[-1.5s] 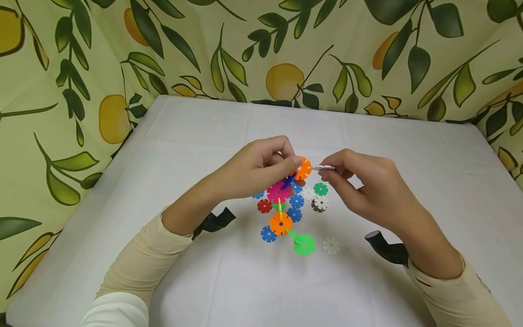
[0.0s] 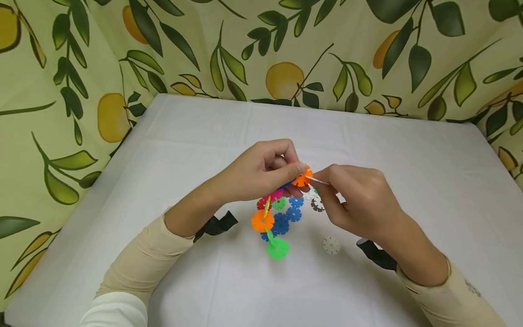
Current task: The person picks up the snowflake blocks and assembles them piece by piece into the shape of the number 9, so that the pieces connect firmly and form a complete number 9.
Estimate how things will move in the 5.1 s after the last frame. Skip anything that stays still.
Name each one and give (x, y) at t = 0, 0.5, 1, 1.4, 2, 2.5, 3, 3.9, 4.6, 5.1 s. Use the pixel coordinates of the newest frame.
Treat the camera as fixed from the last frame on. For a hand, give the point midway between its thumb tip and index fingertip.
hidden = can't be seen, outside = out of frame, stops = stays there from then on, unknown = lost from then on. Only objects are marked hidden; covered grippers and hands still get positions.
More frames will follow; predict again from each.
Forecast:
multicolored snowflake block chain: (268, 204) (264, 198) (265, 187) (250, 173) (256, 153) (263, 165) (271, 172) (274, 178) (269, 199) (260, 194)
white snowflake block: (317, 180) (313, 172) (301, 155) (287, 133) (288, 138) (298, 158) (304, 169) (305, 174) hidden hidden
pale gray snowflake block: (331, 244) (331, 244) (331, 244) (326, 238) (320, 228) (314, 220) (327, 176) (322, 175) (301, 156) (297, 152)
left hand: (303, 175) (297, 167) (293, 149) (282, 129) (298, 143) (306, 165) (314, 176) (317, 179) (299, 162) (295, 153)
right hand: (318, 185) (321, 178) (319, 241) (336, 240) (326, 251) (315, 234) (328, 185) (326, 185) (322, 195) (328, 209)

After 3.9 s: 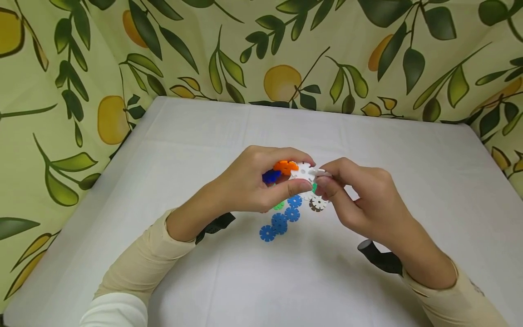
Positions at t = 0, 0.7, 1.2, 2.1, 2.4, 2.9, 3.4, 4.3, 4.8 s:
multicolored snowflake block chain: (272, 177) (267, 198) (258, 193) (260, 204) (258, 207) (259, 206) (263, 206) (276, 203) (273, 186)
pale gray snowflake block: (318, 173) (298, 155) (294, 151) (299, 164) (299, 166) (299, 168) (291, 170) (278, 177) (276, 180)
white snowflake block: (320, 201) (320, 201) (319, 191) (317, 170) (315, 172) (313, 173) (307, 174) (305, 180) (305, 182)
left hand: (314, 178) (296, 162) (292, 153) (296, 161) (297, 165) (299, 167) (310, 176) (310, 185) (312, 190)
right hand: (322, 184) (319, 195) (325, 209) (318, 174) (318, 176) (315, 175) (316, 177) (308, 193) (305, 188)

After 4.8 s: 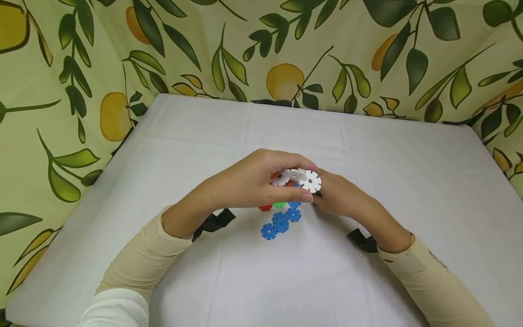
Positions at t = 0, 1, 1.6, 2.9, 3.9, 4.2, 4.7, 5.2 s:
multicolored snowflake block chain: (277, 184) (279, 189) (282, 192) (275, 175) (287, 170) (268, 172) (261, 173) (261, 177)
pale gray snowflake block: (281, 178) (273, 164) (281, 166) (261, 130) (251, 124) (248, 123) (247, 129) hidden
white snowflake block: (310, 181) (302, 162) (305, 168) (277, 119) (269, 119) (262, 115) (261, 122) hidden
off-white snowflake block: hidden (324, 168) (323, 169) (291, 108) (277, 102) (273, 102) (276, 111) (283, 121)
left hand: (317, 188) (309, 168) (313, 173) (287, 122) (277, 112) (274, 111) (280, 121) (281, 123)
right hand: (307, 187) (327, 177) (325, 180) (322, 161) (330, 156) (314, 168) (317, 204) (330, 210)

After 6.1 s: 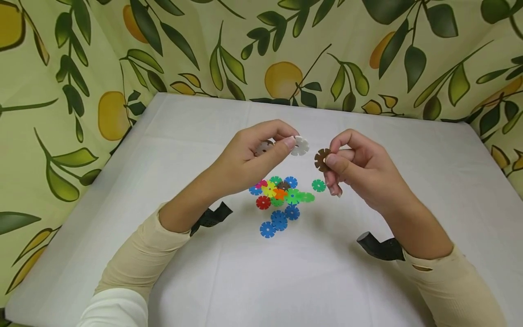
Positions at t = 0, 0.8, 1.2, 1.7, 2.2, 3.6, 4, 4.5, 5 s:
multicolored snowflake block chain: (261, 185) (270, 184) (277, 186) (277, 185) (262, 180) (257, 188) (259, 191) (259, 197) (257, 199)
off-white snowflake block: (297, 145) (300, 148) (304, 152) (303, 151) (280, 148) (272, 151) (274, 154) (276, 156) (277, 159)
brown snowflake block: (324, 160) (321, 156) (318, 159) (315, 158) (295, 158) (289, 157) (291, 161) stops
brown snowflake block: (284, 185) (284, 185) (284, 185) (284, 185) (284, 185) (307, 163) (307, 164) (307, 167) (307, 170)
left hand: (299, 145) (302, 148) (305, 156) (305, 159) (295, 160) (293, 163) (295, 168) stops
right hand: (333, 160) (331, 158) (327, 162) (325, 163) (306, 173) (309, 172) (308, 175) (303, 182) (302, 185)

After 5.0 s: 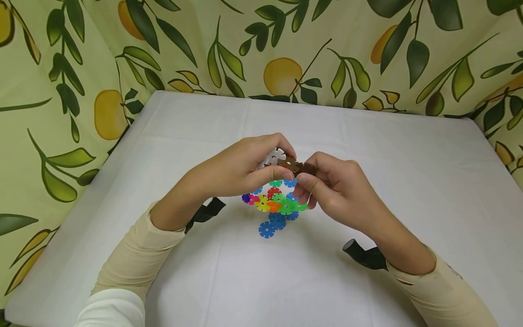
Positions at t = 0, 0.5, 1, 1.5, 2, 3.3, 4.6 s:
multicolored snowflake block chain: (255, 200) (255, 204) (255, 207) (251, 191) (241, 187) (232, 189) (234, 188)
off-white snowflake block: (275, 158) (277, 162) (280, 166) (252, 159) hidden hidden hidden
brown snowflake block: (288, 165) (290, 169) (291, 173) (269, 165) (240, 162) stops
brown snowflake block: (306, 169) (309, 171) (306, 177) (286, 169) (256, 163) stops
red snowflake block: (262, 203) (262, 203) (262, 203) (262, 203) (262, 203) hidden (273, 181)
left hand: (295, 170) (297, 174) (299, 179) (279, 169) (254, 169) (258, 171) (260, 168)
right hand: (301, 185) (304, 188) (304, 193) (305, 172) (281, 209) (264, 203) (279, 181)

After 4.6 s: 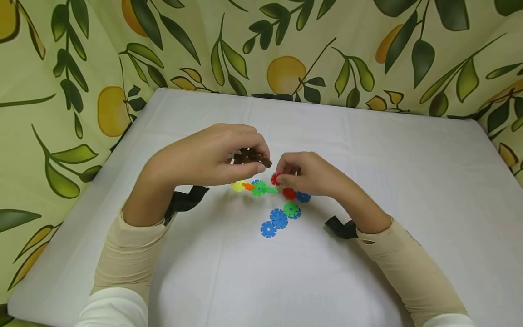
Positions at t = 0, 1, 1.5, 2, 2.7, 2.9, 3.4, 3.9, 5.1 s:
multicolored snowflake block chain: (239, 186) (263, 174) (261, 181) (262, 182) (260, 183) (257, 176) (241, 182) (242, 178) (251, 196)
brown snowflake block: (243, 157) (255, 147) (258, 153) (259, 153) (256, 152) (247, 147) (236, 144) (236, 143) (249, 155)
brown snowflake block: (261, 160) (273, 151) (277, 159) (278, 159) (269, 151) (260, 145) (248, 140) (247, 137) (260, 151)
red snowflake block: (277, 180) (287, 162) (290, 168) (290, 167) (286, 157) (277, 151) (262, 145) (262, 143) (274, 156)
red snowflake block: (289, 193) (289, 193) (289, 193) (289, 193) (289, 193) (289, 193) (287, 193) (292, 180) (292, 159)
left hand: (265, 166) (275, 157) (278, 165) (276, 165) (292, 161) (284, 156) (273, 151) (274, 147) (285, 165)
right hand: (282, 180) (297, 164) (298, 169) (295, 170) (300, 149) (297, 174) (292, 198) (296, 180) (299, 161)

